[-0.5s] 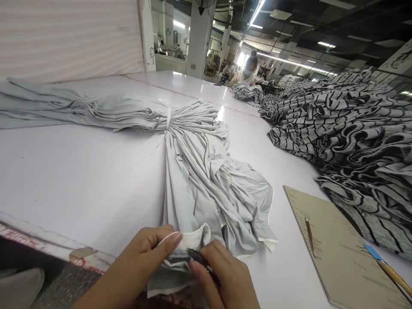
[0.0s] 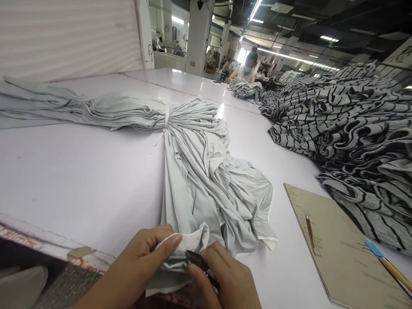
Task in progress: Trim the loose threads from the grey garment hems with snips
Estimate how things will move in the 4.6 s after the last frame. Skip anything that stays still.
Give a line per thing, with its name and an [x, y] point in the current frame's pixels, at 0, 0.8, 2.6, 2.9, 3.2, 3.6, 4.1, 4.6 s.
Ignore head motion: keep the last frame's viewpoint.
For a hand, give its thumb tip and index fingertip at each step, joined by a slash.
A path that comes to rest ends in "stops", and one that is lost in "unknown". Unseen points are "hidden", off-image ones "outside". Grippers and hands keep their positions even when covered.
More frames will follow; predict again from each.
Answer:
black thread snips: [201, 265] [203, 270] [220, 229] [204, 275] [222, 251] [230, 261] [222, 276] [211, 300]
right hand: [193, 266]/[195, 273] [193, 268]/[196, 274] [212, 224]/[213, 232] [179, 282]/[187, 256] [209, 251]/[203, 257] [216, 259]/[209, 262] unknown

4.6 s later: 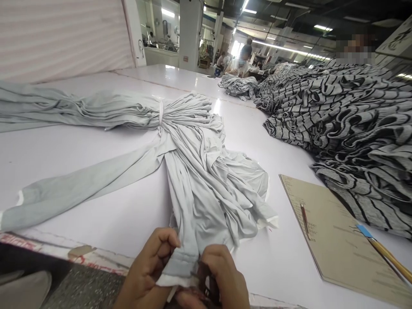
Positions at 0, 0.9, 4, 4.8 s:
black thread snips: [209, 286] [201, 269] [226, 271] hidden
left hand: [192, 263]/[180, 248] [192, 242]/[173, 267] unknown
right hand: [184, 280]/[194, 275] [194, 271]/[195, 272] [225, 279]/[216, 265] unknown

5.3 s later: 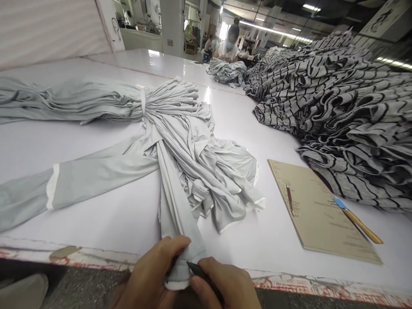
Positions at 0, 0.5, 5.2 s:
black thread snips: hidden [204, 276] [193, 264]
left hand: [173, 266]/[180, 244] [180, 261]/[182, 240] [162, 253]/[173, 235]

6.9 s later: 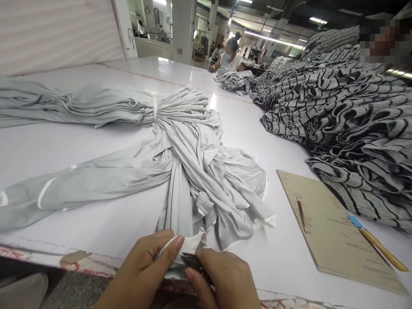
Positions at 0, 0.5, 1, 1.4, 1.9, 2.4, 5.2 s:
black thread snips: [196, 265] [200, 273] [225, 244] [217, 207] [223, 248] [223, 255] [217, 208]
left hand: [186, 235]/[171, 268] [190, 231]/[173, 263] [162, 206]/[162, 199] [194, 228]/[190, 234] [198, 251]/[189, 260] [186, 250]/[194, 222] [129, 226]/[132, 218]
right hand: [189, 268]/[196, 273] [191, 270]/[195, 278] [215, 243]/[218, 251] [214, 208]/[211, 203] [202, 247]/[204, 235] [208, 248]/[195, 248] [211, 207]/[212, 214]

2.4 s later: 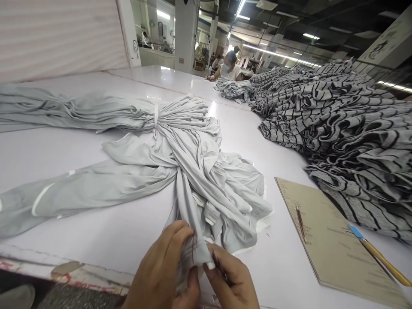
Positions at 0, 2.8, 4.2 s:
black thread snips: [221, 268] [215, 217] [219, 258]
left hand: [183, 261]/[192, 232] [126, 235]/[129, 227] [173, 240]/[179, 232]
right hand: [206, 260]/[192, 260] [210, 216]/[210, 223] [205, 256]/[206, 257]

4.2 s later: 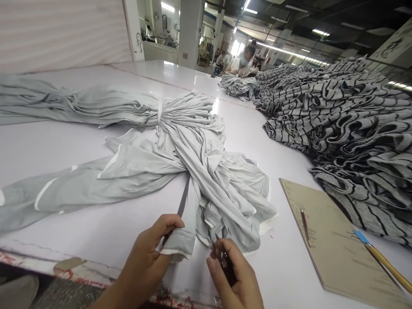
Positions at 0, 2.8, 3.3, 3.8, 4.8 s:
black thread snips: [223, 260] [209, 216] [228, 214] [218, 233] [226, 246]
left hand: [176, 240]/[183, 232] [202, 199]/[203, 196] unknown
right hand: [209, 258]/[209, 258] [209, 216]/[204, 214] [223, 209]/[219, 212] [206, 227]/[200, 232] [216, 246]/[209, 239]

